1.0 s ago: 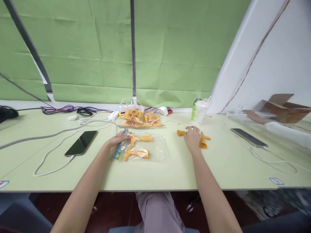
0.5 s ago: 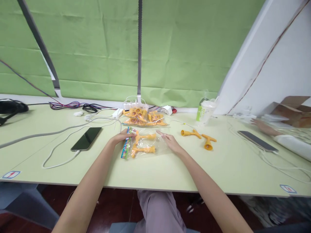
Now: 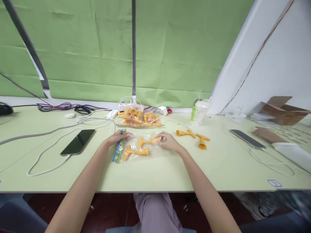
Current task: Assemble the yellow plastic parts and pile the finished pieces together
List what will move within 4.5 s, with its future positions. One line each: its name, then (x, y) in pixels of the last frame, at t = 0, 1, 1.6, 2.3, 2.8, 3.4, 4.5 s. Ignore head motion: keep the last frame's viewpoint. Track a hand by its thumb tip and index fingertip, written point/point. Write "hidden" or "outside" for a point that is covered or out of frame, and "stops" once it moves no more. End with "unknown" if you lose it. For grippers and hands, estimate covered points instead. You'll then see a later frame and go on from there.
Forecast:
clear plastic bag with colorful header: (138, 146) (136, 146) (134, 150) (97, 141) (62, 132) stops
clear plastic bag with colorful header: (150, 119) (150, 119) (150, 119) (150, 119) (150, 119) (150, 119) (149, 134)
yellow T-handle corkscrew: (150, 141) (182, 136) stops
yellow T-handle corkscrew: (137, 152) (130, 150) (175, 142) (179, 145) (183, 144) stops
right hand: (158, 142)/(155, 139) (143, 153)/(141, 144) (182, 134)/(176, 134) (185, 131)/(182, 130) (182, 131)/(178, 131) (162, 127)/(158, 124) (135, 148)/(131, 151)

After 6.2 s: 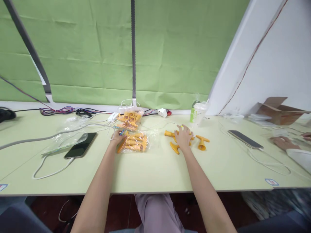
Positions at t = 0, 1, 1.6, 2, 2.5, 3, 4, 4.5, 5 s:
yellow T-handle corkscrew: hidden (141, 142) (167, 132) (187, 138) (185, 139) (185, 139) hidden hidden hidden
yellow T-handle corkscrew: hidden hidden hidden hidden (143, 141) (157, 144) hidden hidden hidden
yellow T-handle corkscrew: hidden hidden hidden hidden hidden (138, 139) (139, 138) (154, 140) (171, 130)
right hand: (177, 132)/(177, 128) (145, 149)/(146, 144) (174, 128)/(172, 129) (198, 136)/(197, 134) (145, 148)/(145, 143) (157, 144)/(155, 144) (146, 146)/(142, 140) (158, 139)/(155, 138) (178, 130)/(175, 129)

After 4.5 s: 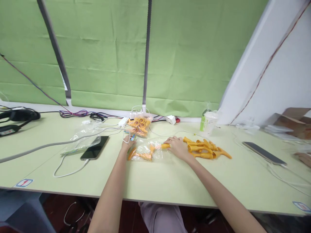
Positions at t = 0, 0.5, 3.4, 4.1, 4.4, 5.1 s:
clear plastic bag with colorful header: (145, 151) hidden (86, 136) stops
yellow T-handle corkscrew: (164, 146) (181, 138) (189, 139) stops
yellow T-handle corkscrew: (141, 156) (141, 156) hidden (165, 142) (164, 142) (152, 139)
right hand: (168, 145)/(165, 144) (188, 138)/(185, 137) (180, 143)/(175, 139) (165, 144)/(164, 141) (168, 144)/(165, 141) (169, 142)/(168, 139)

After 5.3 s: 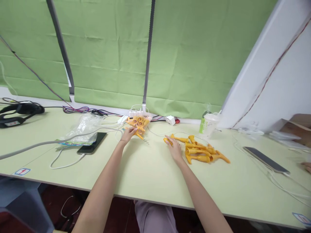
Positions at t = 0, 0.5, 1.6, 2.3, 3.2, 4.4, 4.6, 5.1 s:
yellow T-handle corkscrew: (180, 139) (180, 139) (155, 136) (146, 129) (135, 140) stops
yellow T-handle corkscrew: (138, 135) hidden (126, 139) stops
yellow T-handle corkscrew: hidden hidden hidden hidden hidden (188, 143) (184, 132) (160, 136)
yellow flared plastic sleeve: (167, 140) (158, 144) stops
yellow flared plastic sleeve: hidden hidden hidden (166, 137) (166, 143) (163, 144) stops
right hand: (166, 141)/(165, 137) (158, 142)/(161, 138) (161, 140)/(157, 137) (165, 137)/(163, 134) (166, 143)/(165, 139) (187, 144)/(183, 144) (181, 133)/(184, 129) (167, 136)/(167, 135)

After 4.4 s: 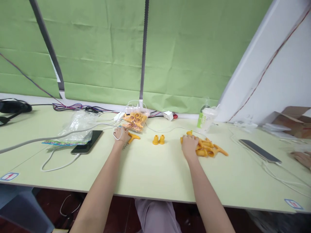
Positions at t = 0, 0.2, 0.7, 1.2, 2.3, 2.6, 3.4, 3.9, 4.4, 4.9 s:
yellow T-handle corkscrew: (187, 138) (184, 127) (159, 132) (158, 131) (127, 119) (123, 124) (115, 139) stops
yellow T-handle corkscrew: hidden hidden hidden hidden hidden hidden hidden hidden (185, 144) (189, 132)
yellow flared plastic sleeve: hidden hidden hidden hidden (173, 130) (173, 134) (168, 141) stops
left hand: (127, 129)/(125, 130) (140, 130)/(140, 123) (151, 130)/(152, 130) (149, 130)/(151, 125) (124, 116)/(128, 120) (119, 119)/(122, 121) (115, 132)/(113, 135) (114, 129)/(113, 127) (136, 124)/(130, 116) (149, 131)/(150, 123)
right hand: (186, 139)/(182, 139) (181, 128)/(183, 125) (166, 132)/(167, 131) (163, 136)/(166, 134) (171, 132)/(170, 127) (170, 134)/(172, 131) (168, 143)/(166, 137) (184, 143)/(184, 140) (184, 142)/(183, 140) (188, 128)/(187, 126)

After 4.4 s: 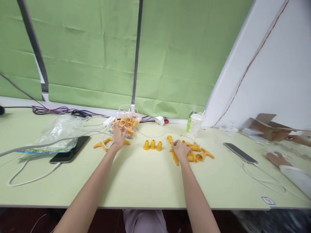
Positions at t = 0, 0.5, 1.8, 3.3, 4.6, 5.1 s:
yellow T-handle corkscrew: (175, 148) (178, 136) (161, 148) (163, 129) (152, 138) (150, 140)
yellow flared plastic sleeve: (146, 145) (146, 145) (146, 145) (149, 136) hidden (147, 137)
yellow flared plastic sleeve: (159, 146) (159, 146) (158, 140) (159, 137) stops
left hand: (127, 129)/(121, 120) (140, 136)/(140, 128) (143, 140)/(143, 136) (153, 141)/(150, 133) (145, 139)/(146, 137) (144, 140)/(148, 136)
right hand: (174, 146)/(173, 144) (177, 132)/(176, 130) (163, 141)/(156, 138) (161, 133)/(161, 130) (157, 143)/(154, 138) (155, 144)/(153, 139)

